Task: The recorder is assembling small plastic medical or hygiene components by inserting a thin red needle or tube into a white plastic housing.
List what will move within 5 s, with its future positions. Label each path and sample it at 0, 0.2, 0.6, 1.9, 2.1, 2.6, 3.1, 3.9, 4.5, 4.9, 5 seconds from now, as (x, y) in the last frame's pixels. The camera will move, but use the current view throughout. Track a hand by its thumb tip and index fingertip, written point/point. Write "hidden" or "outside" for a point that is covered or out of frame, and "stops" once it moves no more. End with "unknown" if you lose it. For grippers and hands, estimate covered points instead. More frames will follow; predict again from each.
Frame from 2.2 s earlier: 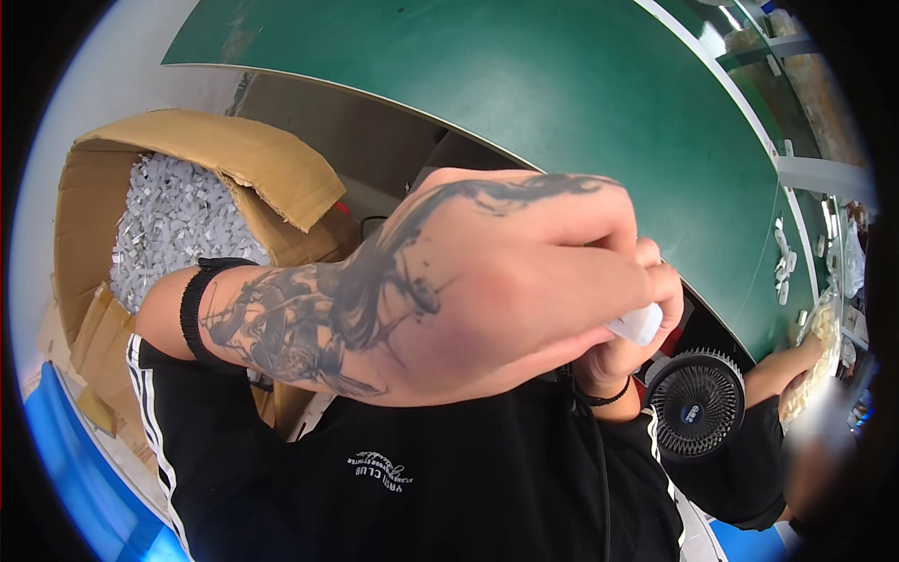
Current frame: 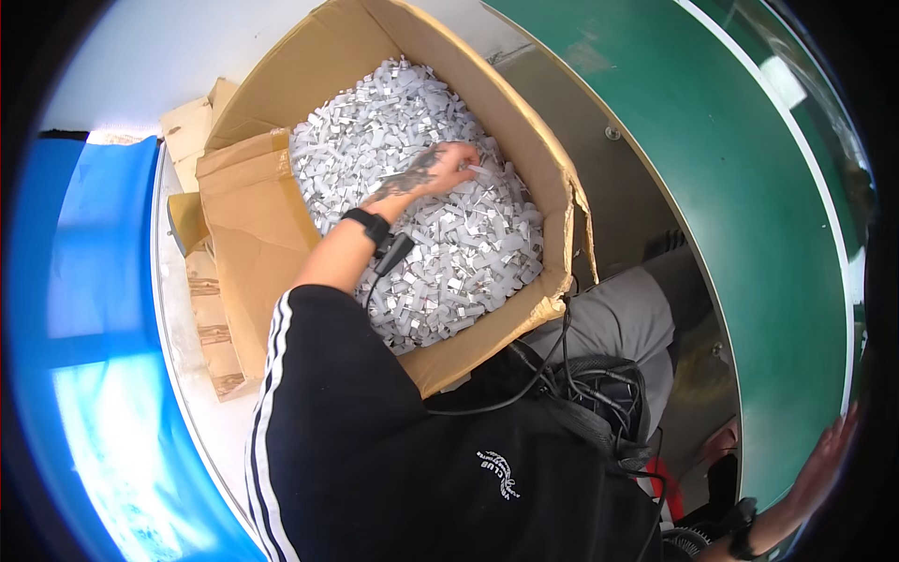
white plastic housing with thin red wire: (478, 170) (506, 191) (724, 423) (744, 467) (742, 472) (757, 463) hidden hidden hidden hidden hidden
left hand: (478, 169)/(478, 159) (486, 177)/(499, 171) (685, 415)/(721, 399) (736, 457)/(768, 455) (734, 464)/(765, 464) (726, 451)/(754, 450) (487, 161)/(486, 157) (502, 166)/(492, 157) (711, 476)/(758, 421) (716, 437)/(746, 428) (716, 434)/(742, 428)

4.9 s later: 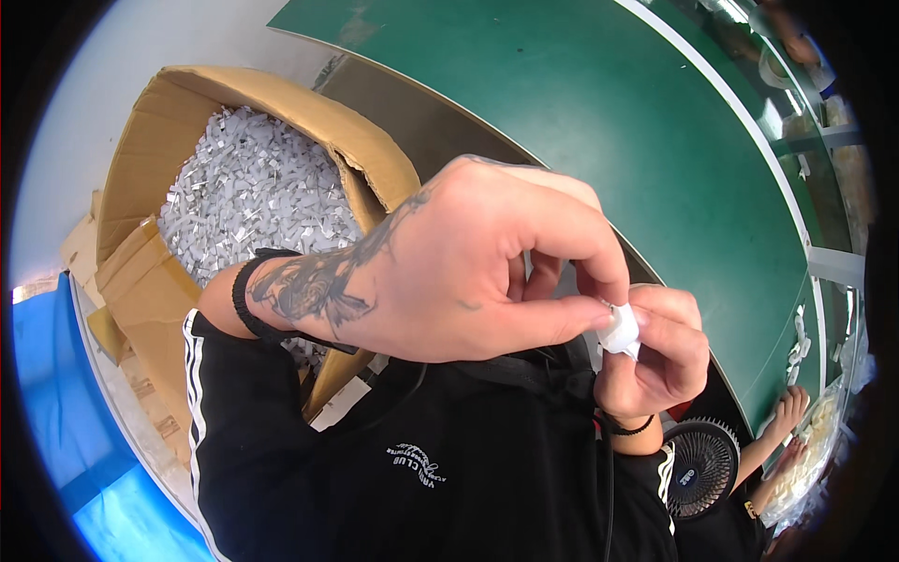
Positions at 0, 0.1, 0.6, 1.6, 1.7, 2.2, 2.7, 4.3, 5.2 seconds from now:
white plastic housing with thin red wire: (620, 329) (617, 323) (621, 307) (637, 299) (642, 306) (671, 291) (658, 295) hidden hidden
left hand: (578, 313)/(611, 286) (579, 310)/(606, 288) (566, 288)/(580, 281) (553, 293)/(592, 270) (553, 301)/(594, 279) (631, 324)/(665, 281) (634, 305)/(671, 267) (311, 159)/(313, 144) (554, 334)/(584, 303)
right hand: (606, 315)/(632, 311) (609, 313)/(634, 309) (620, 307)/(642, 308) (621, 305)/(643, 297) (623, 307)/(643, 302) (665, 308)/(669, 296) (655, 309)/(662, 294) (801, 289)/(806, 251) (596, 311)/(614, 290)

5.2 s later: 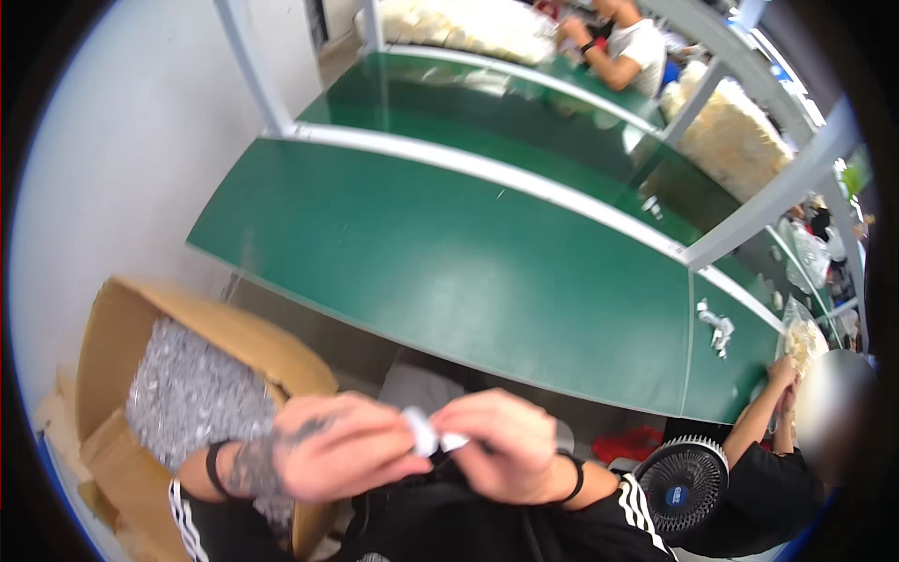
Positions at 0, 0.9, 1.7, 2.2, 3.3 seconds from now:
white plastic housing with thin red wire: (428, 433) (514, 415) (489, 419) (592, 178) hidden
left hand: (418, 457)/(416, 435) (483, 441)/(484, 395) (476, 434)/(486, 404) unknown
right hand: (451, 433)/(444, 419) (504, 416)/(513, 411) (496, 423)/(503, 411) (596, 178)/(594, 179) (502, 419)/(493, 376)

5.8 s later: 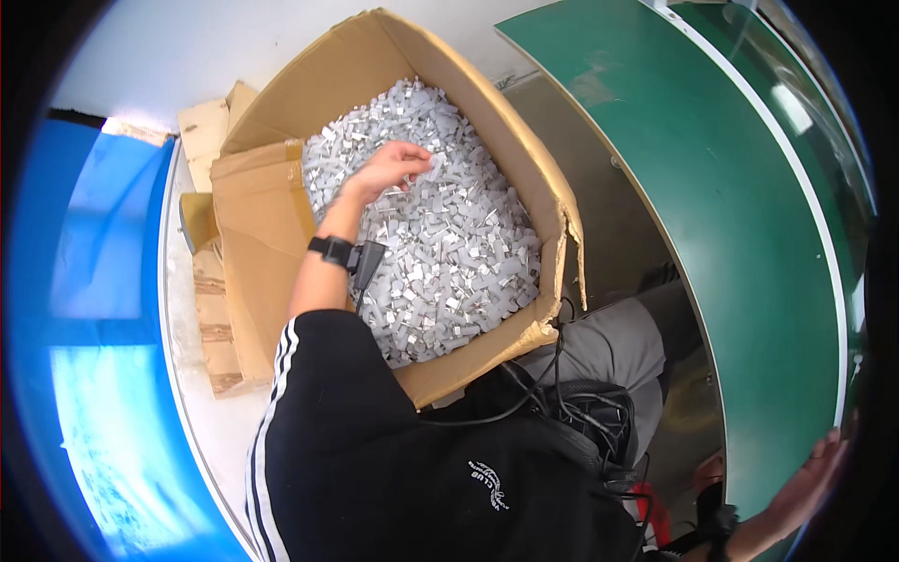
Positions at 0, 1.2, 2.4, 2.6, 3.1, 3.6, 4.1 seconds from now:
white plastic housing with thin red wire: hidden (734, 431) (719, 459) (715, 471) (723, 455) (717, 473) (720, 476)
left hand: (425, 166)/(429, 164) (714, 436)/(744, 422) (710, 465)/(737, 440) (704, 473)/(727, 452) (691, 486)/(720, 440) (703, 458)/(738, 447) (681, 456)/(706, 469)
right hand: (817, 454)/(831, 427) (725, 427)/(735, 436) (698, 446)/(716, 443) (690, 459)/(711, 452) (707, 449)/(731, 462) (706, 463)/(720, 460) (701, 453)/(719, 460)

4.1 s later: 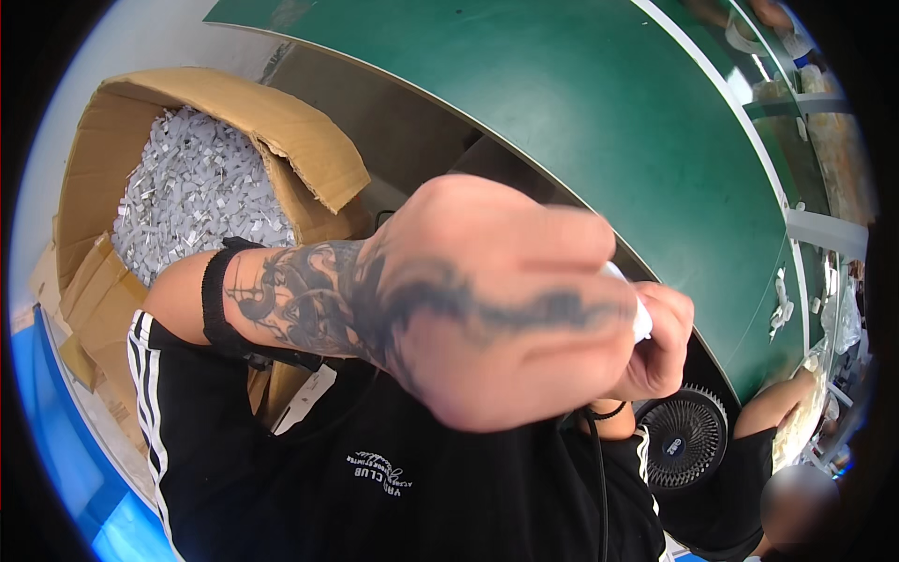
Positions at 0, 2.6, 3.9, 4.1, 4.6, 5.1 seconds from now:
white plastic housing with thin red wire: hidden hidden (520, 261) (536, 262) (572, 303) (578, 269)
left hand: (544, 316)/(592, 318) (284, 174)/(280, 163) (464, 281)/(475, 252) (479, 289)/(492, 254) (520, 314)/(549, 267) (460, 278)/(489, 197)

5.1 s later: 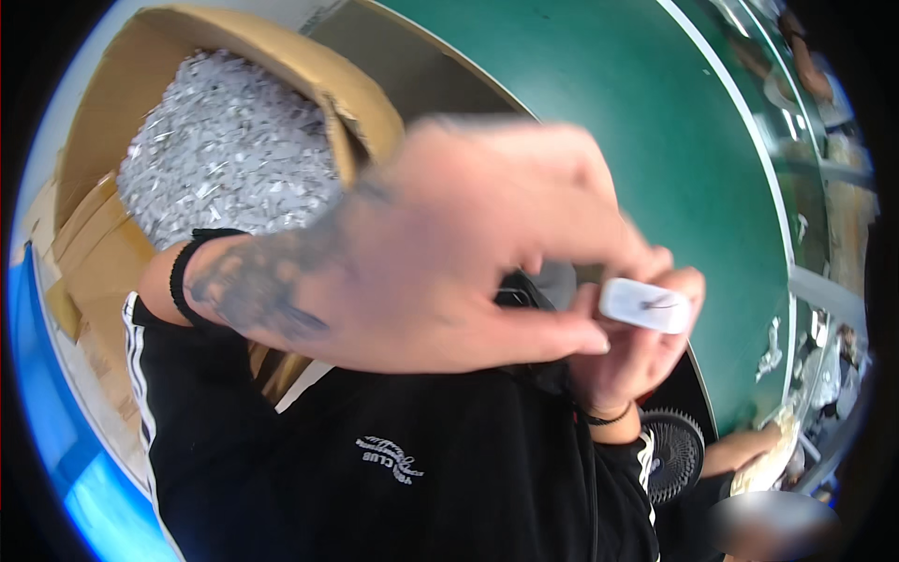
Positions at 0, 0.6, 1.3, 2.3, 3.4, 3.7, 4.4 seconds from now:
white plastic housing with thin red wire: hidden hidden (323, 157) (655, 325) (657, 320) (664, 337) (763, 230)
left hand: (562, 297)/(615, 234) (315, 129)/(309, 113) (304, 173)/(300, 137) (626, 307)/(651, 294) (637, 330)/(674, 303) (648, 332)/(682, 326) (299, 10)/outside
right hand: (664, 317)/(657, 296) (801, 178)/(794, 167) (514, 330)/(554, 238) (648, 321)/(649, 300) (654, 317)/(649, 297) (656, 330)/(653, 325) (775, 250)/(763, 225)

